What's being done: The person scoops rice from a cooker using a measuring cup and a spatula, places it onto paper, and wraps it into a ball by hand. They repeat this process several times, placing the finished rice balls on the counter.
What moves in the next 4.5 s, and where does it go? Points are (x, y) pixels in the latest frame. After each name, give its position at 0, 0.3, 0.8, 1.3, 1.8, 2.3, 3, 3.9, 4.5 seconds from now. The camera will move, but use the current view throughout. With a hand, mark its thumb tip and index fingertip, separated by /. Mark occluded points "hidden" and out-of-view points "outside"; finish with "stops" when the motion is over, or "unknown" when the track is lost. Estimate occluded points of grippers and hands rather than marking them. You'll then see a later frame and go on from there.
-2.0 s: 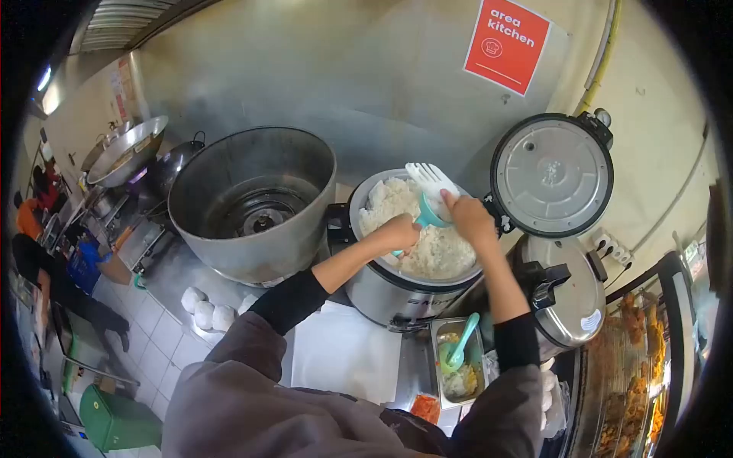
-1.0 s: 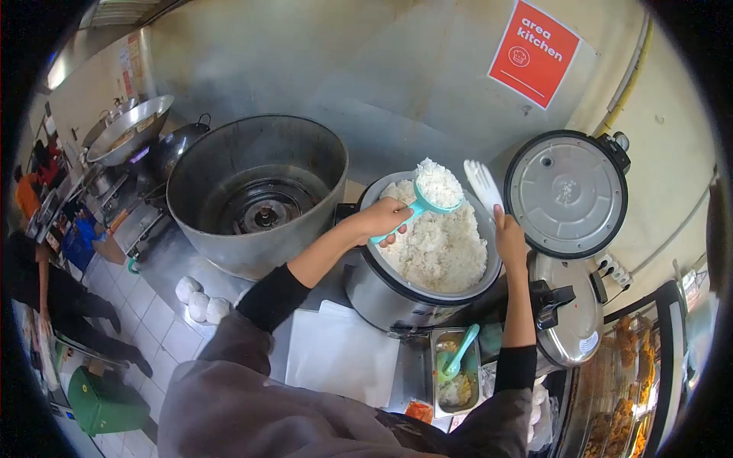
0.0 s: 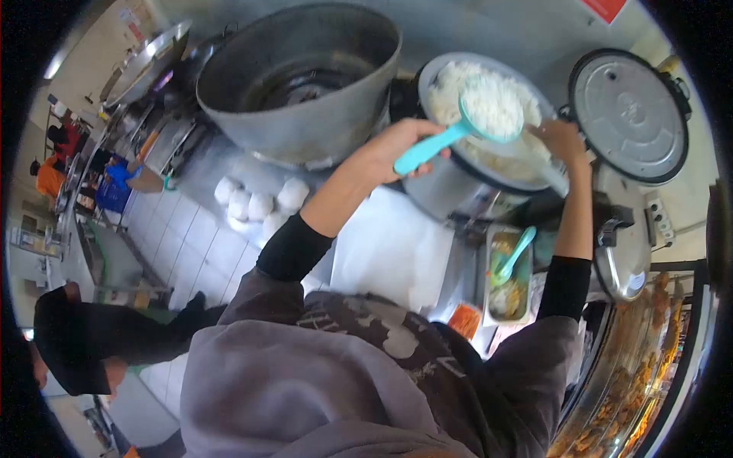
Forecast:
teal measuring cup: (479, 118) (384, 178) (386, 252) (326, 205) stops
white slotted rice spatula: (534, 156) (505, 147) stops
white paper wrapper with rice: (389, 250) (389, 250) (389, 250) (389, 250) (381, 260) (386, 266) (388, 263) (390, 259) (383, 264)
left hand: (442, 128)/(449, 143) (355, 206)/(369, 192) (363, 273)/(368, 256) (341, 245)/(336, 228) (348, 260)/(349, 256) (344, 261)/(340, 264) (378, 297)/(393, 282) (374, 269)/(361, 242) (376, 290)/(388, 278)
right hand: (528, 129)/(544, 131) (552, 170)/(555, 161) (459, 255)/(460, 251) (399, 295)/(403, 290) (404, 289)/(405, 267) (423, 295)/(424, 291) (416, 240)/(413, 228) (410, 228)/(407, 216) (399, 280)/(384, 267)

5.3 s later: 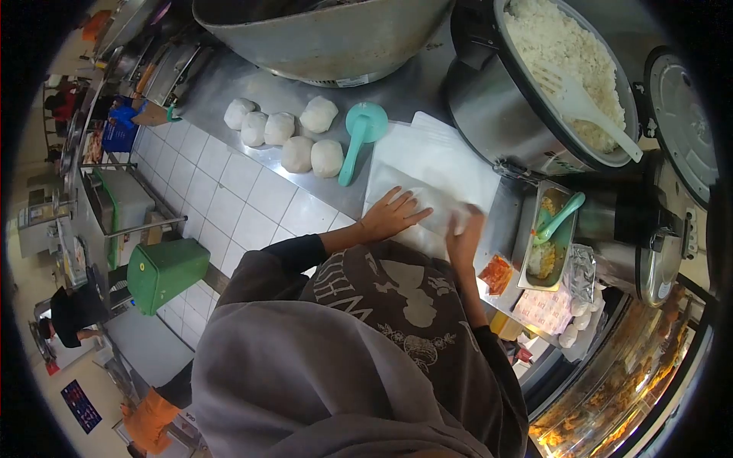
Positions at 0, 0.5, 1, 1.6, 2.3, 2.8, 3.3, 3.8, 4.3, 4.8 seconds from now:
teal measuring cup: (364, 127) (364, 127) (364, 127) (364, 127) (364, 127) (364, 127) (373, 129) (561, 57) (545, 90) (581, 51)
white slotted rice spatula: (581, 106) (581, 106) (581, 106) (581, 106) (581, 106) (570, 97) (588, 81) (607, 103) (591, 127) (611, 54)
white paper wrapper with rice: (433, 205) (429, 200) (428, 205) (397, 176) (270, 147) (279, 147) stops
left hand: (409, 220)/(428, 208) (406, 196)/(410, 179) (404, 207)/(409, 195) (400, 198)/(392, 158) (284, 141)/(256, 144) (380, 104)/(350, 99) (358, 151)/(348, 136) (540, 37)/(549, 27) (536, 76)/(532, 79) (586, 60)/(589, 70)
right hand: (453, 216)/(466, 204) (452, 214)/(459, 209) (445, 215)/(449, 205) (395, 178)/(423, 157) (449, 125)/(450, 105) (597, 104)/(610, 104) (606, 83)/(611, 84) (620, 112)/(623, 115) (612, 139)/(613, 145) (609, 93)/(620, 93)

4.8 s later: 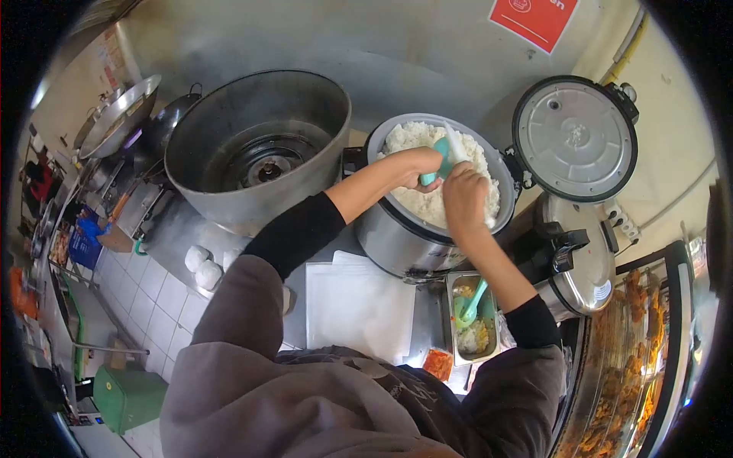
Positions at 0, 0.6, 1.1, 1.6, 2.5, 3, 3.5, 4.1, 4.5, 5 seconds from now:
teal measuring cup: (439, 158) (430, 138) (442, 147) (430, 138) (430, 137) (419, 124) (422, 163) (351, 321) (347, 312) (305, 287)
white slotted rice spatula: (456, 149) (455, 134) (470, 144) (472, 132) (473, 131) (467, 168) (469, 155) (453, 194) stops
left hand: (435, 168)/(440, 174) (430, 155)/(432, 155) (434, 162)/(433, 170) (417, 158)/(420, 163) (413, 163)/(415, 166) (410, 147)/(413, 150) (395, 190)/(399, 197) (331, 329)/(338, 313) (325, 335)/(328, 317) (327, 339)/(322, 318)
right hand: (463, 182)/(471, 176) (462, 157)/(473, 172) (480, 169)/(487, 184) (482, 153)/(487, 170) (478, 146)/(493, 162) (476, 195)/(490, 209) (465, 158)/(482, 171) (507, 233)/(510, 225) (386, 341)/(387, 336) (374, 351)/(376, 348)

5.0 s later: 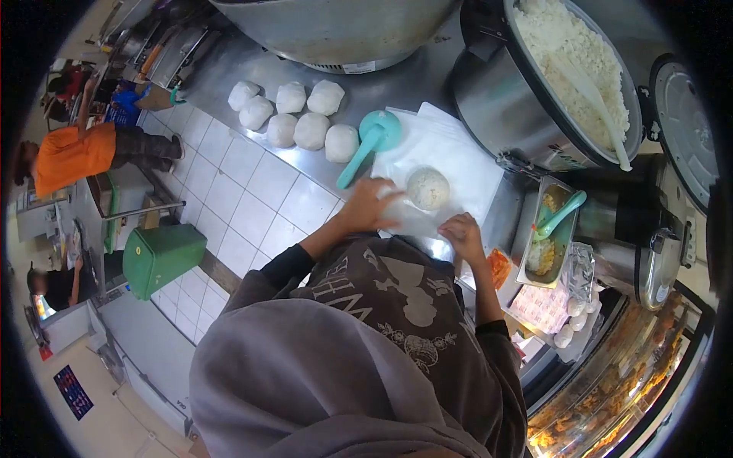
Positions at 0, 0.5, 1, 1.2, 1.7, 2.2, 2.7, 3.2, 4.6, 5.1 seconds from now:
white paper wrapper with rice: (428, 190) (427, 190) (427, 192) (429, 203) (433, 204) (437, 204) (430, 199) (438, 200) (345, 174) (320, 157)
left hand: (392, 204)/(393, 177) (392, 205)/(391, 199) (384, 199)/(391, 196) (381, 205)/(390, 206) (395, 186)/(396, 172) (418, 230)/(440, 216) (421, 220)/(430, 206) (414, 192)/(415, 175) (366, 185)/(350, 166) (339, 167)/(307, 162)
right hand: (440, 233)/(444, 230) (454, 234)/(455, 225) (460, 233)/(461, 222) (455, 257)/(452, 249) (472, 230)/(478, 227) (463, 178)/(467, 165) (442, 236)/(441, 215) (456, 219)/(463, 214) (367, 172)/(377, 147) (396, 152)/(396, 144)

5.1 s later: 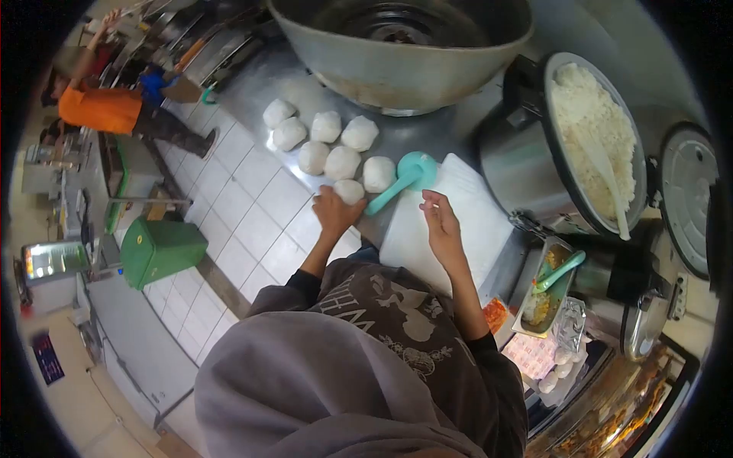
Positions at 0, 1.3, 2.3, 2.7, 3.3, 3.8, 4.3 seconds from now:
teal measuring cup: (413, 174) (413, 174) (413, 174) (415, 176) (433, 134) (581, 127) (568, 150)
white slotted rice spatula: (602, 167) (602, 167) (630, 155) (620, 108) (605, 166) (623, 170) (605, 187)
left hand: (364, 203)/(333, 193) outside/(602, 425) (393, 209)/(387, 187) (401, 207)/(391, 190) (423, 176)/(413, 157) (573, 123)/(572, 119) (574, 148)/(569, 151)
right hand: (427, 204)/(426, 195) outside/(639, 420) (646, 153)/(656, 155) (632, 119)/(639, 122) (611, 164)/(619, 161) (637, 170)/(637, 174) (618, 178)/(624, 180)

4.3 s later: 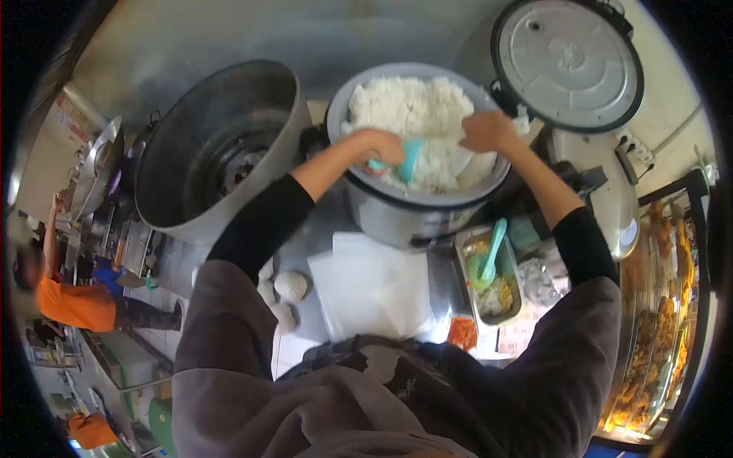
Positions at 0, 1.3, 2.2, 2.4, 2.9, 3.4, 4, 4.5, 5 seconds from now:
teal measuring cup: (405, 160) (390, 101) (401, 97) (374, 79) (379, 86) (342, 268) (319, 255) (311, 252) (311, 252)
white slotted rice spatula: (460, 158) (422, 105) (424, 70) (423, 80) (444, 164) (461, 166) stops
left hand: (394, 162)/(392, 168) (390, 114)/(391, 120) (380, 129)/(383, 137) (371, 110)/(377, 118) (356, 113)/(365, 124) (326, 301)/(321, 281) (322, 275)/(311, 259) (361, 345)/(360, 328) (356, 329)/(360, 325)
right hand: (462, 141)/(473, 134) (449, 128)/(458, 151) (442, 87)/(461, 100) (438, 108)/(455, 128) (457, 157)/(484, 147) (517, 228)/(518, 220) (389, 342)/(390, 335) (387, 328)/(389, 325) (407, 333)/(409, 324)

